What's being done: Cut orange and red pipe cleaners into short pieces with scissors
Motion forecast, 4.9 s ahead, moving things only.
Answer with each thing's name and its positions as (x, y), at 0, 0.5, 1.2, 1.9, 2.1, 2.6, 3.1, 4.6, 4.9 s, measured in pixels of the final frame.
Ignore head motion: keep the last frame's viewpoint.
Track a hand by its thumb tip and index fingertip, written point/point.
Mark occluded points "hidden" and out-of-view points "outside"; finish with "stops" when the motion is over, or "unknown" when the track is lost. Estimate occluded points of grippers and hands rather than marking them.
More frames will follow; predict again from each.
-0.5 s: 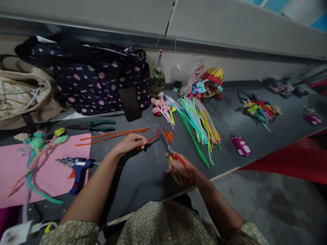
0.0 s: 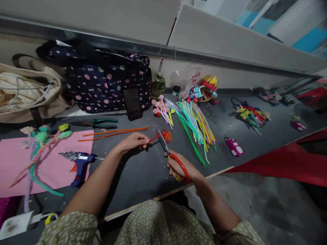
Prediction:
right hand: (168, 162)/(164, 157) (167, 162)/(163, 157) (167, 160)/(163, 157) (166, 158)/(164, 156) (165, 157)/(164, 156) (164, 156)/(164, 157) (169, 161)/(165, 153) (167, 160)/(163, 156) (166, 159)/(163, 155)

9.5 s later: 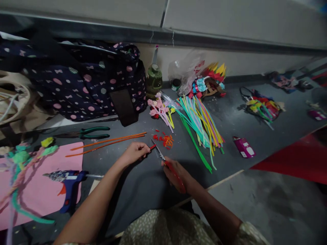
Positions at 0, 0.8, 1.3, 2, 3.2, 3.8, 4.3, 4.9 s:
right hand: (163, 169)/(161, 167) (169, 174)/(164, 163) (168, 173)/(163, 168) (168, 173)/(163, 169) (166, 169)/(161, 165) (168, 175)/(163, 167) stops

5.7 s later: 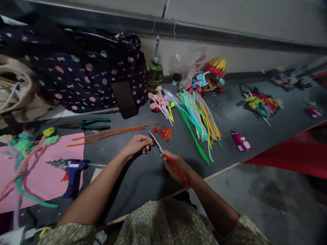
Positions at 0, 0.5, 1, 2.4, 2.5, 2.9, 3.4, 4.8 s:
scissors with red and yellow handles: (166, 157) (166, 155) (183, 142) (187, 142) (187, 143) (185, 143) (181, 144) (179, 144)
left hand: (154, 140)/(152, 145) (150, 135)/(148, 140) (153, 136)/(154, 138) (157, 138)/(161, 136) (154, 137)/(157, 136) (119, 137)/(121, 136) (124, 134)/(125, 133) (123, 132)/(125, 133)
right hand: (165, 164)/(160, 160) (165, 162)/(160, 157) (179, 141)/(176, 135) (183, 143)/(178, 137) (183, 143)/(178, 137) (180, 144)/(175, 138) (176, 145)/(173, 137) (175, 145)/(171, 139)

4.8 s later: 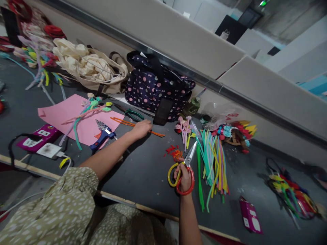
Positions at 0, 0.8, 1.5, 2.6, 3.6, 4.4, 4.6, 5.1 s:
orange pipe cleaner: (138, 127) (139, 128) (138, 128) (144, 132) (143, 134) (144, 139) stops
orange pipe cleaner: (139, 126) (140, 127) (139, 126) (148, 124) (146, 127) (138, 127) stops
left hand: (149, 129)/(149, 131) (150, 130)/(152, 131) (150, 128)/(151, 128) (158, 128)/(157, 128) (157, 137)/(156, 138) (159, 141)/(158, 141) stops

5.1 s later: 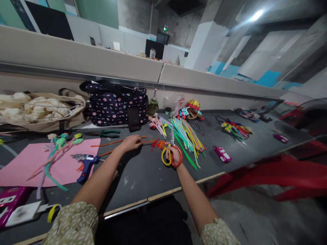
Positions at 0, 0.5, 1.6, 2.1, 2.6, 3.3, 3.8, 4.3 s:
scissors with red and yellow handles: (172, 147) (170, 152) (164, 155) (164, 155) (162, 154) (160, 154) (165, 155) (165, 159)
orange pipe cleaner: (128, 146) (126, 146) (135, 149) stops
left hand: (142, 143)/(141, 145) (142, 141)/(140, 144) (146, 148)/(141, 151) stops
right hand: (169, 147)/(166, 144) (166, 154)/(164, 154) (158, 155)/(161, 161) (157, 155)/(161, 162) (157, 156)/(161, 163) (155, 156)/(159, 161) (159, 156)/(160, 159) (161, 164)/(161, 161)

